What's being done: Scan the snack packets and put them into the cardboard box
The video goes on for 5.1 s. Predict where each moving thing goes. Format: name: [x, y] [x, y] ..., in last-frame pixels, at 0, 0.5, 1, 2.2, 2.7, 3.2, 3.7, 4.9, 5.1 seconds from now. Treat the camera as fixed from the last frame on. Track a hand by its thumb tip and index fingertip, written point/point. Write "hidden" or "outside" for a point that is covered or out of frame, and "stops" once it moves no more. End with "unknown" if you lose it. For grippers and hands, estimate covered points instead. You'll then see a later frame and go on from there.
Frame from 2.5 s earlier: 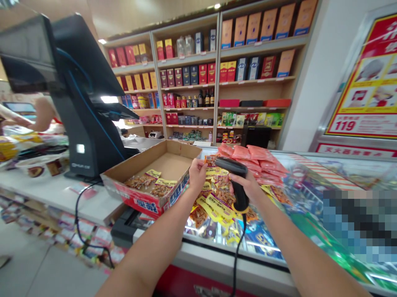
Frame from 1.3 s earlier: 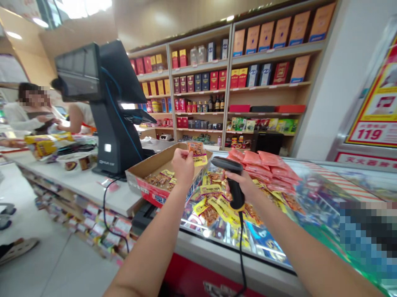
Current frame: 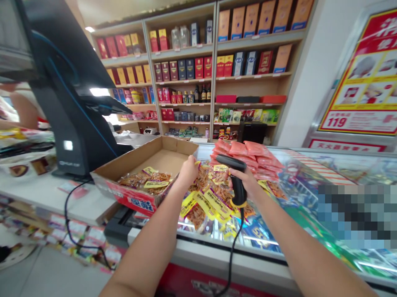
black handheld barcode scanner: [235, 173] [234, 174] [234, 175] [199, 169] [226, 167] [239, 172] [236, 174] [239, 176] [239, 176]
yellow snack packet: [201, 174] [204, 167] [205, 167] hidden hidden hidden hidden hidden hidden
left hand: [197, 165]/[196, 164] [204, 164]/[199, 160] [205, 163]/[200, 161] [140, 148]/[135, 136] [196, 156]/[200, 150] [205, 171]/[202, 172] [198, 160]/[200, 161] [196, 165]/[199, 164] [197, 164]/[200, 164]
right hand: [228, 170]/[227, 173] [226, 172]/[225, 179] [226, 173]/[227, 180] [189, 168]/[191, 172] [217, 164]/[217, 170] [231, 169]/[232, 174] [228, 171]/[228, 176] stops

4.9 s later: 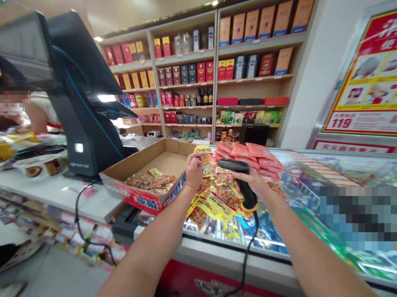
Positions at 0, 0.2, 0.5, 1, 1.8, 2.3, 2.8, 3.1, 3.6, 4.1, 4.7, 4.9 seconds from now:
black handheld barcode scanner: [240, 177] [240, 177] [240, 177] [210, 169] [237, 170] [239, 171] [237, 175] [240, 175] [240, 179] [239, 178] [202, 165] [202, 168]
yellow snack packet: [205, 159] [205, 159] [205, 159] [163, 144] hidden hidden hidden hidden hidden hidden hidden hidden
yellow snack packet: hidden hidden hidden hidden hidden [204, 176] [204, 172] [205, 172] [206, 172] [205, 172] [155, 148] hidden
left hand: [198, 166]/[201, 165] [199, 166]/[202, 165] [198, 166]/[202, 165] [161, 156]/[166, 149] [208, 178]/[212, 171] [203, 169]/[205, 166] [196, 160]/[197, 163] [193, 160]/[194, 162] [193, 160]/[194, 162] [193, 160]/[194, 162] [147, 141]/[148, 140] [155, 145]/[156, 141]
right hand: [231, 174]/[231, 176] [231, 174]/[231, 177] [230, 174]/[230, 176] [201, 168]/[203, 170] [228, 167]/[229, 173] [230, 169]/[231, 173] [228, 173]/[229, 176] [230, 175]/[233, 179] [228, 180]/[231, 181] [229, 179]/[233, 179] [192, 164]/[195, 167] [192, 167]/[195, 170]

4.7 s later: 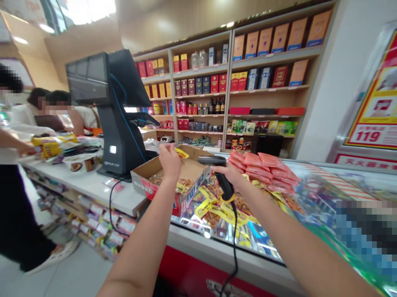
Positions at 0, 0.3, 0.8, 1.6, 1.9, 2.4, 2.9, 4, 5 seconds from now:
black handheld barcode scanner: [219, 170] [219, 173] [267, 178] [260, 184] [260, 185] [258, 184] [226, 173] [260, 184] [256, 186]
yellow snack packet: hidden hidden [237, 180] [219, 167] [219, 166] [218, 166] [180, 150] [169, 179] [169, 179]
left hand: [172, 146]/[173, 146] [179, 151]/[180, 147] [241, 179]/[230, 181] [213, 166]/[213, 167] [212, 165]/[212, 167] [212, 166]/[212, 167] [175, 152]/[173, 150] unknown
right hand: [210, 169]/[213, 172] [210, 172]/[212, 175] [258, 173]/[258, 179] [250, 182]/[249, 182] [250, 183]/[251, 185] [250, 182]/[250, 184] [217, 171]/[218, 174] [251, 180]/[250, 184] [247, 183]/[245, 183]

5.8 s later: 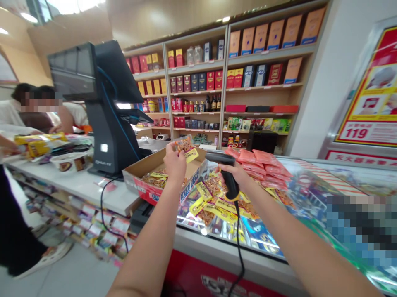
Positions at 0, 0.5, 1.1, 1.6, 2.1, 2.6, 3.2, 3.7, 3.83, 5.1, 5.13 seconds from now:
black handheld barcode scanner: [226, 168] [232, 170] [248, 180] [248, 182] [249, 182] [249, 182] [235, 174] [219, 168] [235, 170] [255, 181] [255, 181]
yellow snack packet: hidden hidden [212, 180] [219, 171] [219, 170] [218, 170] [201, 151] hidden hidden hidden hidden
left hand: [182, 152]/[175, 143] [206, 172]/[209, 166] [213, 177]/[210, 174] [217, 170]/[213, 172] [217, 170]/[212, 171] [216, 169]/[211, 171] [197, 154]/[195, 153] [177, 152]/[169, 141] [206, 158]/[206, 151] [214, 170]/[213, 168] [214, 170]/[213, 168]
right hand: [218, 167]/[218, 170] [224, 168]/[225, 170] [241, 176]/[241, 181] [241, 179]/[239, 183] [241, 179]/[241, 183] [241, 180]/[240, 183] [227, 172]/[227, 175] [211, 166]/[211, 170] [226, 167]/[227, 170] [248, 178]/[246, 181] [248, 178]/[246, 181]

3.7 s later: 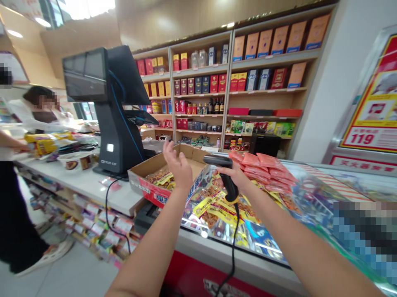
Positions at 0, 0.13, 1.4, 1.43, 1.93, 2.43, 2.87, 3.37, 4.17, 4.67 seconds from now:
black handheld barcode scanner: [225, 171] [240, 173] [260, 185] [260, 185] [261, 185] [258, 185] [228, 168] [238, 175] [253, 184] [254, 185]
left hand: [183, 154]/[176, 142] [211, 160]/[211, 153] [218, 172]/[217, 170] [218, 172]/[217, 170] [218, 172]/[217, 170] [213, 168]/[213, 168] [172, 154]/[163, 148] [216, 165]/[215, 158] [213, 166]/[213, 171] unknown
right hand: [216, 169]/[216, 173] [231, 170]/[231, 173] [253, 181]/[250, 184] [253, 181]/[250, 184] [253, 182]/[251, 187] [250, 182]/[248, 186] [221, 166]/[220, 170] unknown

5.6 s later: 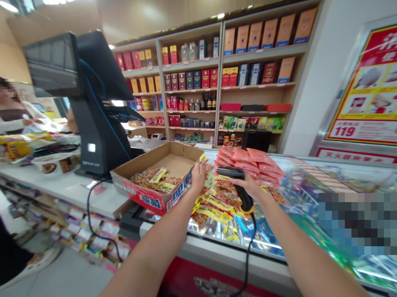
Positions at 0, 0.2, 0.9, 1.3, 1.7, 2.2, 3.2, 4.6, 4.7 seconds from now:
black handheld barcode scanner: [238, 181] [228, 173] [221, 169] [243, 175] [243, 176] [243, 177] [241, 181] [235, 180] [232, 177]
yellow snack packet: [204, 164] [192, 150] hidden hidden hidden hidden hidden hidden hidden
yellow snack packet: hidden hidden hidden [209, 176] [212, 166] [212, 171] [210, 165] [206, 161] [202, 154]
left hand: [200, 164]/[202, 168] [185, 151]/[188, 156] [196, 172]/[199, 169] [206, 185]/[206, 181] [208, 164]/[204, 163] [211, 174]/[208, 169] [210, 169]/[205, 163] [207, 164]/[202, 159] [200, 158]/[194, 151]
right hand: [228, 179]/[231, 181] [219, 171]/[220, 174] [213, 166]/[214, 170] [235, 172]/[234, 176] [235, 172]/[235, 177] [235, 173]/[234, 178] [232, 179]/[230, 180] [228, 179]/[227, 181] [223, 174]/[223, 178]

